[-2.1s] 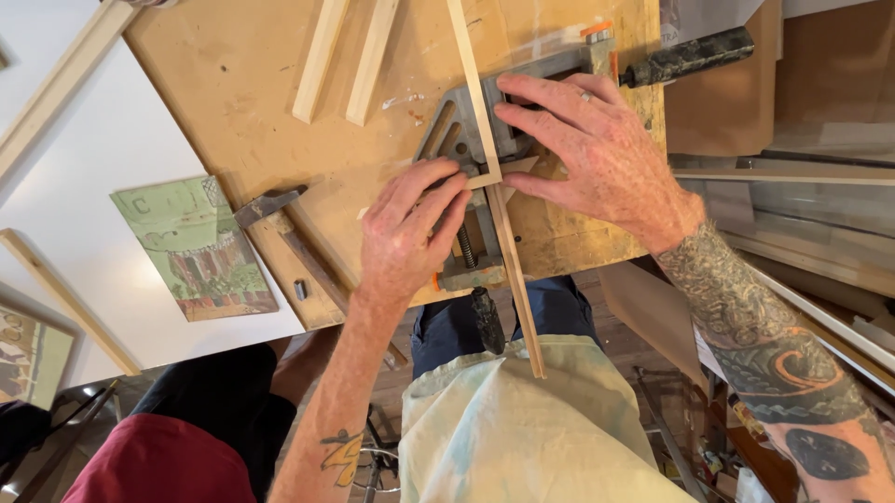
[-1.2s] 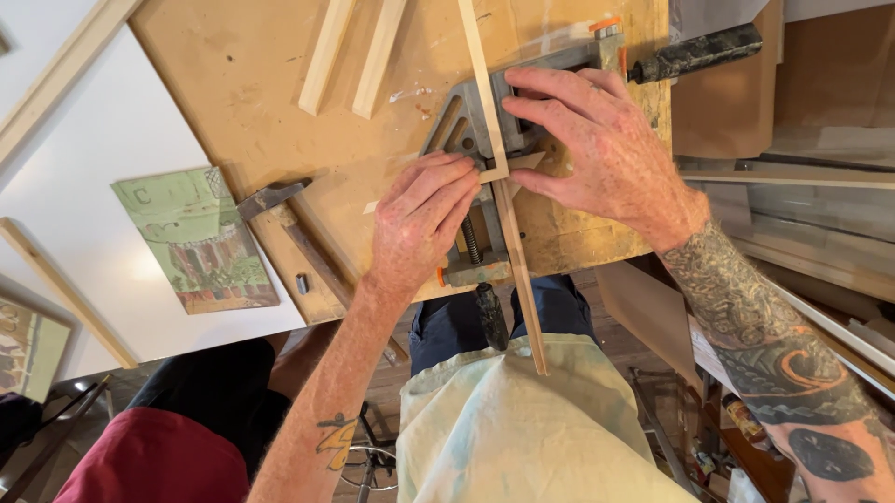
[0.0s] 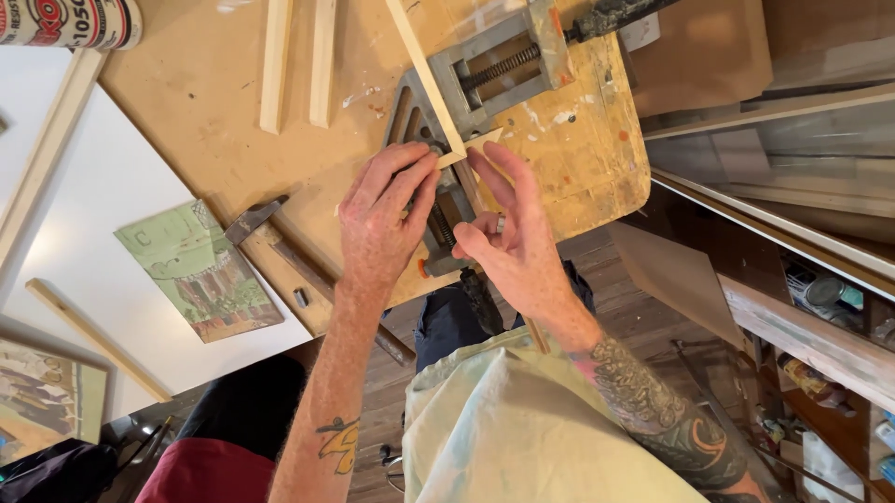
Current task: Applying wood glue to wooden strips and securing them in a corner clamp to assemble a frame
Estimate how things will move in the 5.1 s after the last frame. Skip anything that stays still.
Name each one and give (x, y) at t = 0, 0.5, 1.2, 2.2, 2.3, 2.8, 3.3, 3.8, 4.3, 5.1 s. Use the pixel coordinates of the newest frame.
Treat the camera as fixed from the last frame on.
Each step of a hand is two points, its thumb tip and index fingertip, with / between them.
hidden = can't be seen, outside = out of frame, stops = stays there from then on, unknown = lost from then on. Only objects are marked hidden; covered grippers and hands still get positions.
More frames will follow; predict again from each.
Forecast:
gray metal corner clamp: (436, 119) (436, 119) (436, 119) (436, 119) (436, 119) (436, 119) (447, 151) (441, 153) (443, 152) (449, 153)
short mitered wooden strip: (445, 161) (410, 180) (409, 176) (420, 192) stops
left hand: (435, 166)/(435, 156) (426, 170)/(446, 150) (461, 192)/(459, 148) (647, 436)/(615, 303) (594, 409)/(559, 322) (513, 327)/(505, 306) (516, 309)/(508, 330) (510, 289)/(501, 335) (503, 288)/(505, 314) (507, 298)/(512, 318)
right hand: (465, 225)/(485, 148) (470, 223)/(505, 140) (518, 209)/(535, 149) (655, 268)/(596, 175) (652, 195)/(652, 157) outside/(730, 25) (672, 34)/outside (671, 19)/outside outside outside/(680, 33)

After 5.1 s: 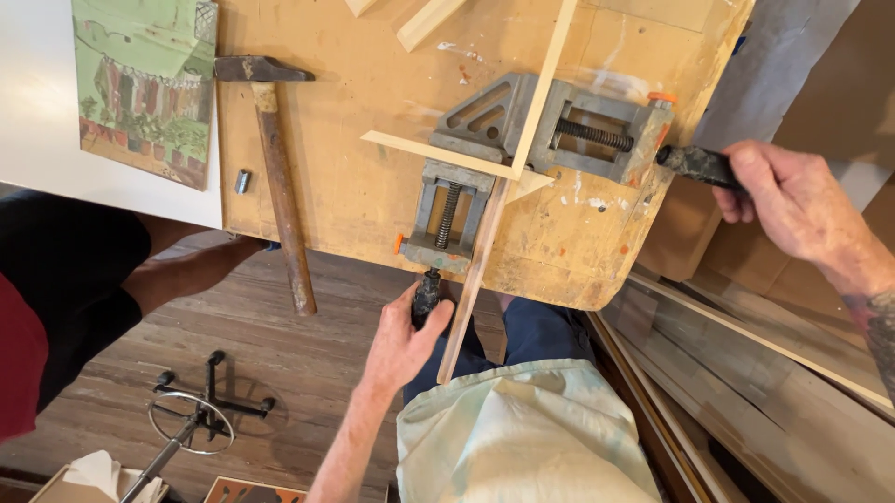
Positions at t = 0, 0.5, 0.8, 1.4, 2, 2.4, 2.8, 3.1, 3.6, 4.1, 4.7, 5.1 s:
left hand: (447, 303)/(437, 323) (449, 308)/(415, 327) (442, 306)/(424, 327) (437, 300)/(426, 322) (440, 301)/(429, 316) (441, 298)/(429, 308) (452, 306)/(430, 308) (447, 304)/(433, 303) (447, 305)/(433, 307) (447, 304)/(424, 287) (482, 263)/(471, 230) (474, 263)/(468, 227)
right hand: (734, 160)/(713, 192) (671, 189)/(704, 191) (685, 192)/(692, 188) (673, 197)/(686, 207) (666, 202)/(712, 225) (662, 210)/(707, 226) (624, 224)/(630, 170) (522, 239)/(511, 166) (530, 285)/(548, 236) (569, 283)/(552, 275) (508, 251)/(580, 185) (473, 263)/(568, 194)

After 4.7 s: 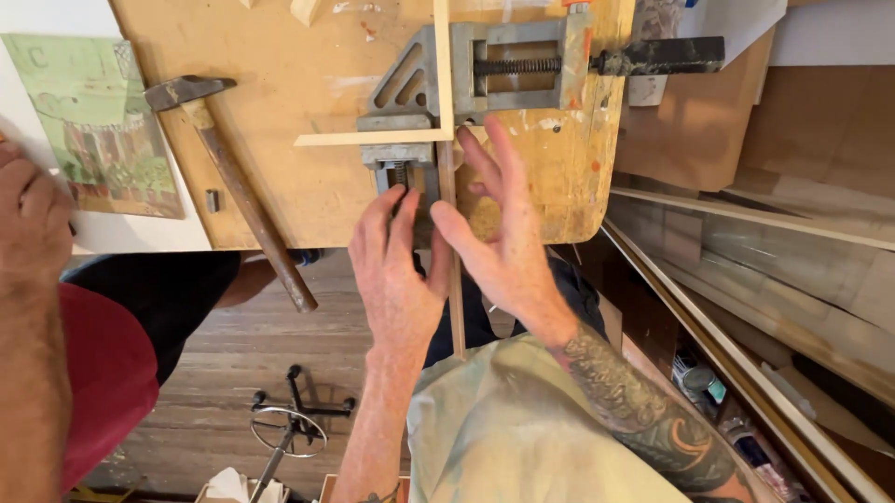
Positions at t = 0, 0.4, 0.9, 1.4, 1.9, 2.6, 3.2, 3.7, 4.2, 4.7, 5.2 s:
small gray strip of metal V-nails: (213, 200) (213, 200) (213, 200) (213, 200) (213, 200) (213, 200) (206, 212) (324, 294) (339, 319) (310, 368) (294, 404)
left hand: (438, 225)/(413, 196) (432, 228)/(411, 194) (290, 293)/(303, 213) outside/(146, 334) outside/(103, 383) (307, 260)/(283, 242) (223, 218)/(200, 196) (323, 307)/(315, 274) (330, 330)/(327, 297) (308, 374)/(311, 348) (299, 419)/(296, 379)
right hand: (438, 206)/(495, 119) (409, 227)/(486, 133) (405, 327)/(406, 249) outside/(220, 412) outside (491, 265)/(462, 241) (374, 300)/(341, 279) (370, 307)/(353, 288) (345, 334)/(364, 320) (317, 394)/(299, 368) (303, 428)/(298, 423)

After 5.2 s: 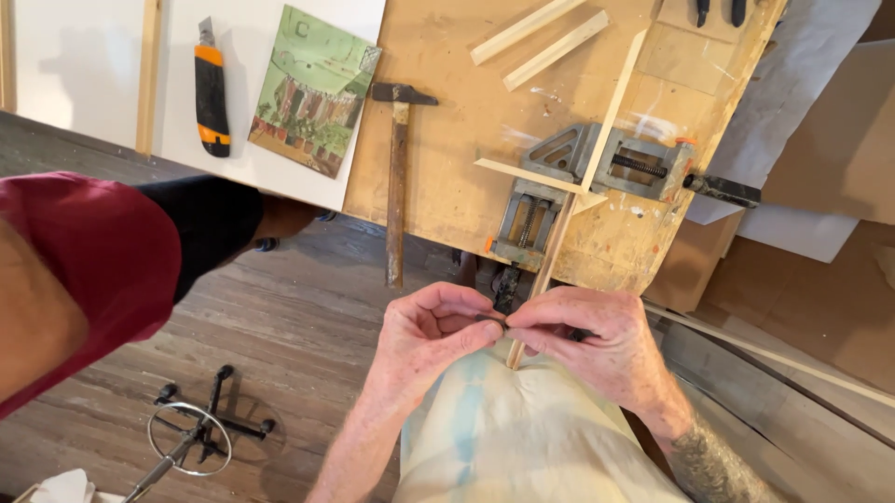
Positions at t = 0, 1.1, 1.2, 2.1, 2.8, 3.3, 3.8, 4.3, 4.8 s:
small gray strip of metal V-nails: (496, 320) (453, 353) (456, 355) (452, 356) (465, 369) (467, 382) (474, 389) (479, 380) (464, 385)
left hand: (494, 333)/(487, 308) (451, 355)/(446, 338) (454, 356)/(452, 340) (453, 362)/(449, 342) (470, 369)/(472, 355) (468, 385)/(473, 367) (488, 394)/(474, 368) (480, 382)/(473, 356) (481, 391)/(473, 358)
right hand: (512, 334)/(511, 329) (467, 356)/(463, 357) (473, 350)/(469, 355) (475, 359)/(466, 358) (489, 352)/(481, 369) (500, 374)/(505, 374) (493, 392)/(494, 400) (538, 366)/(537, 390) (490, 395)/(476, 381)

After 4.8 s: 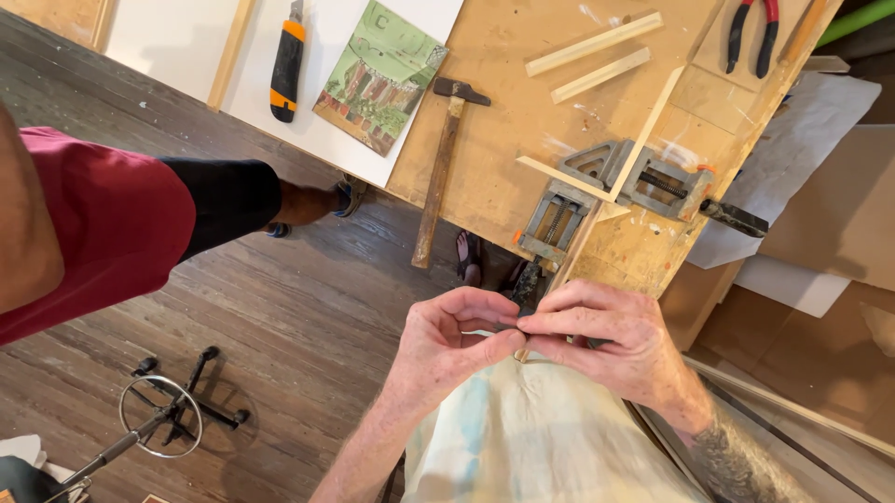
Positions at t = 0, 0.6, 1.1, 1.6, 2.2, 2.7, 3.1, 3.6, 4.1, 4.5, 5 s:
gray metal corner clamp: (606, 177) (606, 177) (606, 177) (606, 177) (592, 165) stops
short mitered wooden strip: (564, 177) (564, 177) (564, 177) (564, 177) (584, 177) (543, 141) (541, 143) (546, 149) stops
long mitered wooden strip: (647, 131) (647, 131) (647, 131) (647, 131) (631, 133) (626, 127) stops
small gray strip of metal V-nails: (510, 326) (516, 306) (511, 139) (510, 122) (508, 103) stops
single tiny metal V-nail: hidden (566, 301) (603, 276) (623, 246) (635, 206) (592, 173) (592, 175) (604, 173) (591, 176) stops
left hand: (520, 340)/(513, 313) (512, 310)/(515, 290) (521, 151)/(524, 141) (540, 152)/(548, 125) (579, 196)/(590, 157) (584, 168)/(583, 172) (588, 169)/(588, 173) (572, 183)/(569, 180) (587, 179)/(588, 173) stops
right hand: (529, 343)/(520, 326) (568, 306)/(565, 302) (613, 275)/(608, 277) (628, 249)/(630, 243) (637, 213)/(638, 203) (599, 177)/(594, 170) (597, 174)/(594, 170) (608, 179)/(607, 170) (598, 181)/(595, 173) stops

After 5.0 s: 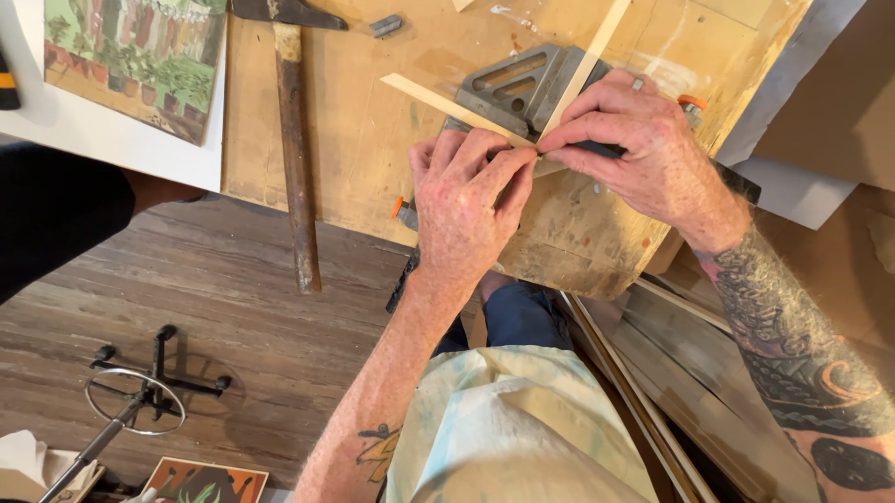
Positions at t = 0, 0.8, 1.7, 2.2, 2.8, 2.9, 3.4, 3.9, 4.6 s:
left hand: (525, 151)/(534, 156) (529, 152)/(536, 153) (532, 253)/(523, 247) (523, 276)/(519, 280) (523, 278)/(519, 282) (522, 279)/(519, 283) (522, 283)/(518, 284) (527, 266)/(522, 240) (534, 158)/(537, 156)

